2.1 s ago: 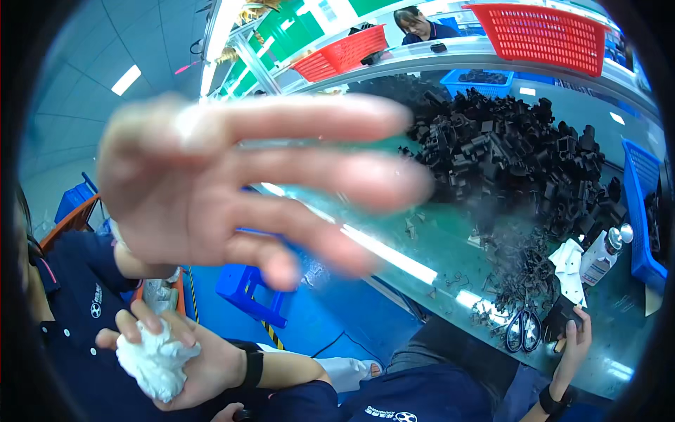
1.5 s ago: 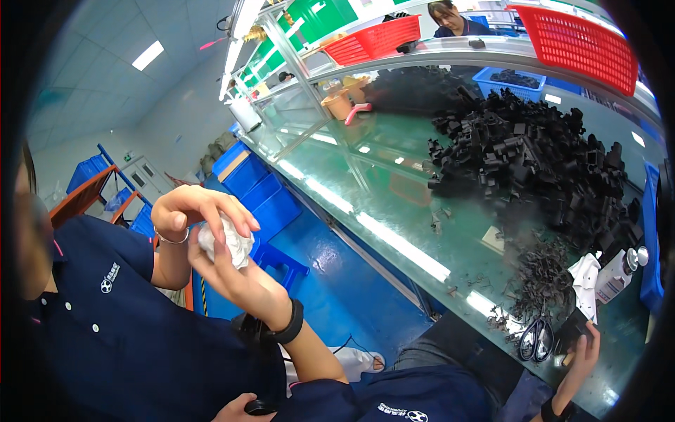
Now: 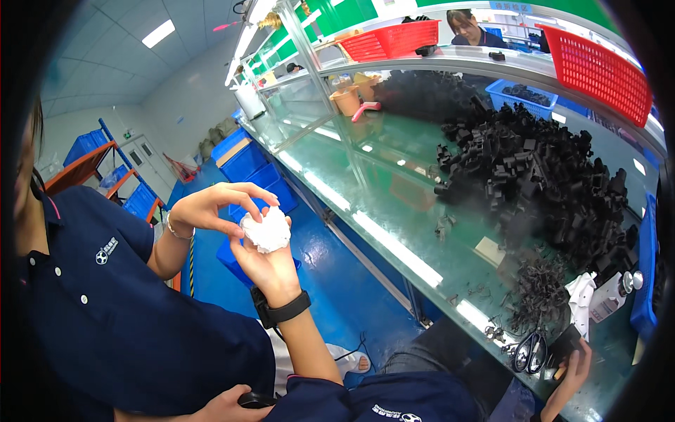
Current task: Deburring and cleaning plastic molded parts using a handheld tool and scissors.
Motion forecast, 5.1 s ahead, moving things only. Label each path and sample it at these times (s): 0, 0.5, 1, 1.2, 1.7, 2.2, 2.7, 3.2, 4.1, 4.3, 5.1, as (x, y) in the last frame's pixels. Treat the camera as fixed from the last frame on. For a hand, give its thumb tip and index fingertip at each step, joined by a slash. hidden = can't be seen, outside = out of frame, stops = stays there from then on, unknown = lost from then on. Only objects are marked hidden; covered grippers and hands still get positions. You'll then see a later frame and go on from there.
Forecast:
crumpled white tissue: (266, 229) (266, 229) (405, 329) (403, 354) (392, 361) (395, 372) (397, 380) (410, 378) hidden hidden hidden
left hand: (230, 230)/(249, 211) (228, 230)/(247, 211) (414, 324)/(410, 317) (410, 358)/(403, 352) (397, 373)/(393, 362) (394, 382)/(396, 376) (395, 385)/(410, 371) (405, 383)/(413, 372) (398, 380)/(402, 374) (410, 387)/(411, 384) (423, 387)/(404, 390)

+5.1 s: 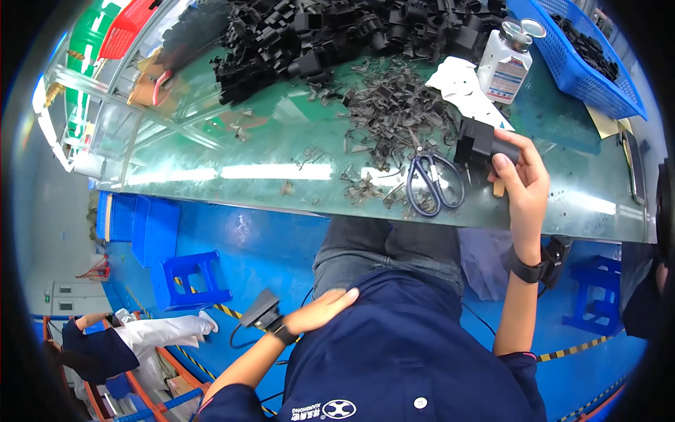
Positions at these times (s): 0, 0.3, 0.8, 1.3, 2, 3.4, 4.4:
black molded plastic part: (481, 145) (480, 149) (389, 154) (329, 175) (326, 180) (324, 165) (336, 161)
left hand: (355, 291)/(348, 302) (342, 287)/(347, 288) (324, 161)/(331, 128) (309, 144)/(336, 149) (325, 153)/(321, 152) (299, 146)/(336, 142) (328, 208)/(308, 131)
right hand: (496, 157)/(497, 136) (485, 170)/(499, 141) (374, 194)/(413, 144) (349, 169)/(344, 151) (353, 173)/(353, 164) (365, 153)/(366, 145) (360, 182)/(360, 139)

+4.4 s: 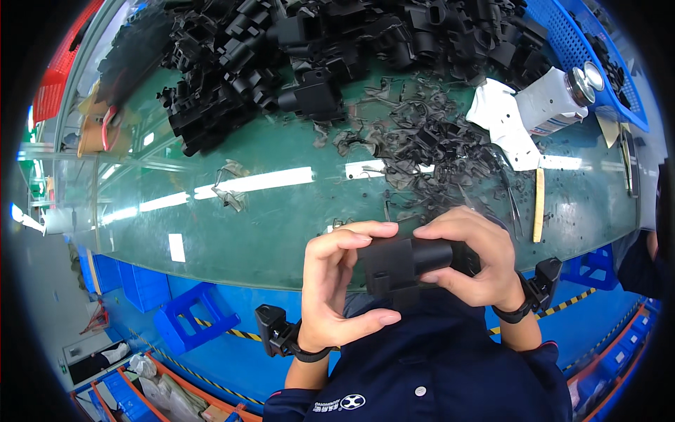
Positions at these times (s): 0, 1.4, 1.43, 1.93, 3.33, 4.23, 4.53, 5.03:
black molded plastic part: (401, 266) (390, 259) (389, 259) (390, 262) (423, 252) (428, 256) (428, 257) (431, 261)
left hand: (402, 319)/(363, 240) (348, 238)/(380, 227) (349, 238)/(380, 226) (348, 239)/(384, 225) (405, 292)/(364, 219) (409, 304)/(362, 225) (408, 306)/(361, 228) (413, 311)/(368, 230)
right hand: (424, 277)/(424, 232) (418, 278)/(426, 244) (418, 278)/(427, 244) (414, 293)/(427, 247) (440, 242)/(405, 215) (440, 245)/(403, 216) (440, 247)/(404, 216) (447, 254)/(405, 216)

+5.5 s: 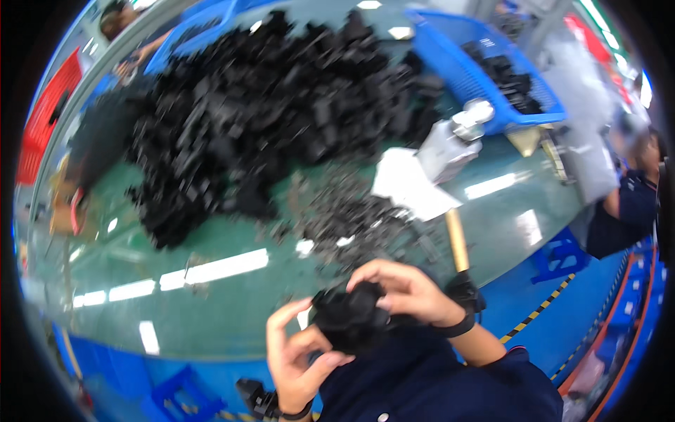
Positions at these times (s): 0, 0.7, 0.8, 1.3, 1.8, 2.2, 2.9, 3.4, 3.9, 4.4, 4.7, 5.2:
wooden-handled deburring knife: (457, 238) (457, 238) (457, 238) (472, 228) (348, 142) (372, 182) (333, 228) (373, 189) (406, 188) (378, 206) (364, 235) (361, 240)
black molded plastic part: (253, 200) (253, 200) (253, 200) (245, 200) (271, 194) (302, 200) (311, 253) (336, 214) (322, 212) (286, 204) (279, 206) (266, 205)
black molded plastic part: hidden hidden hidden hidden (226, 148) (226, 148) (217, 168) (226, 165) (224, 260) stops
left hand: (341, 348)/(299, 302) (259, 302)/(244, 281) (253, 283)/(237, 261) (261, 203)/(235, 183) (238, 187)/(267, 167) (311, 212)/(294, 186) (238, 182)/(262, 168) (248, 190)/(292, 181) (343, 235)/(316, 186) (276, 204)/(283, 180) (270, 204)/(268, 179) (254, 210)/(262, 182)
right hand: (376, 307)/(352, 283) (506, 181)/(496, 184) (477, 210)/(476, 218) (465, 230)/(473, 221) (365, 167)/(329, 124) (336, 176)/(326, 157) (310, 233)/(303, 213) (345, 187)/(340, 167) (410, 180)/(351, 163) (341, 210)/(339, 176) (325, 231)/(322, 206) (321, 240)/(317, 222)

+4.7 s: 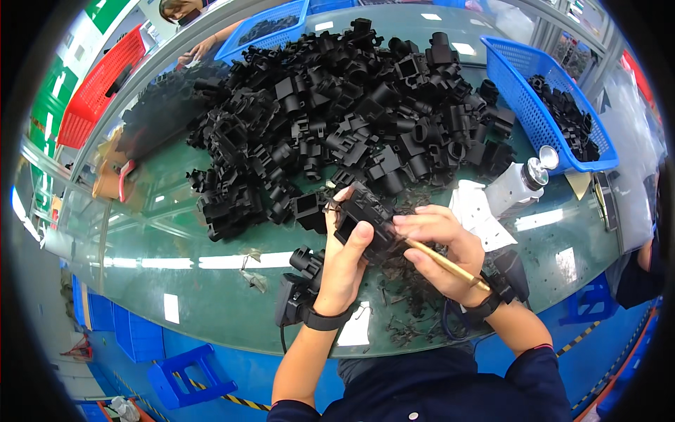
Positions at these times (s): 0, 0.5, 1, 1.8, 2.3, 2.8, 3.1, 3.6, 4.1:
wooden-handled deburring knife: (444, 263) (441, 267) (443, 255) (473, 225) (446, 234) (446, 242) (442, 249) (454, 233) (453, 232)
left hand: (362, 219)/(355, 191) (347, 222)/(350, 194) (345, 219)/(370, 204) (352, 215)/(353, 200) (381, 235)/(364, 196) (391, 237)/(370, 201) (393, 233)/(369, 203) (380, 224)/(364, 203) (371, 221)/(360, 201)
right hand: (408, 252)/(412, 231) (402, 260)/(404, 243) (402, 247)/(409, 239) (437, 206)/(442, 203) (409, 242)/(408, 237) (406, 249)/(407, 246) (403, 243)/(409, 240) (415, 234)/(415, 231) (414, 233)/(414, 226)

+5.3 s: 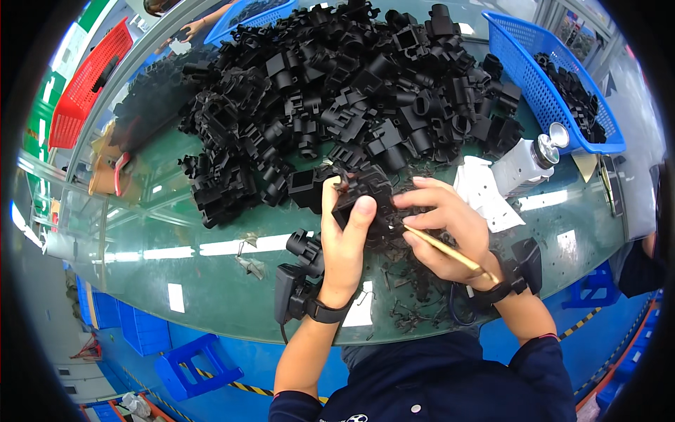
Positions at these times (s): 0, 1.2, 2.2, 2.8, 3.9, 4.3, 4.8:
wooden-handled deburring knife: (448, 252) (436, 259) (475, 217) (450, 238) (490, 189) (463, 240) (449, 256)
black molded plastic part: (365, 200) (372, 202) (376, 208) (380, 210) (388, 215) stops
left hand: (370, 199)/(361, 183) (388, 202)/(365, 193) (378, 200)/(374, 204) (390, 206)/(374, 198) (410, 230)/(389, 194) (410, 229)/(393, 183) (402, 222)/(390, 176)
right hand: (408, 230)/(415, 219) (412, 238)/(410, 224) (430, 211)/(435, 197) (413, 228)/(417, 215) (455, 183)/(451, 175) (421, 228)/(426, 215) (423, 220)/(426, 211)

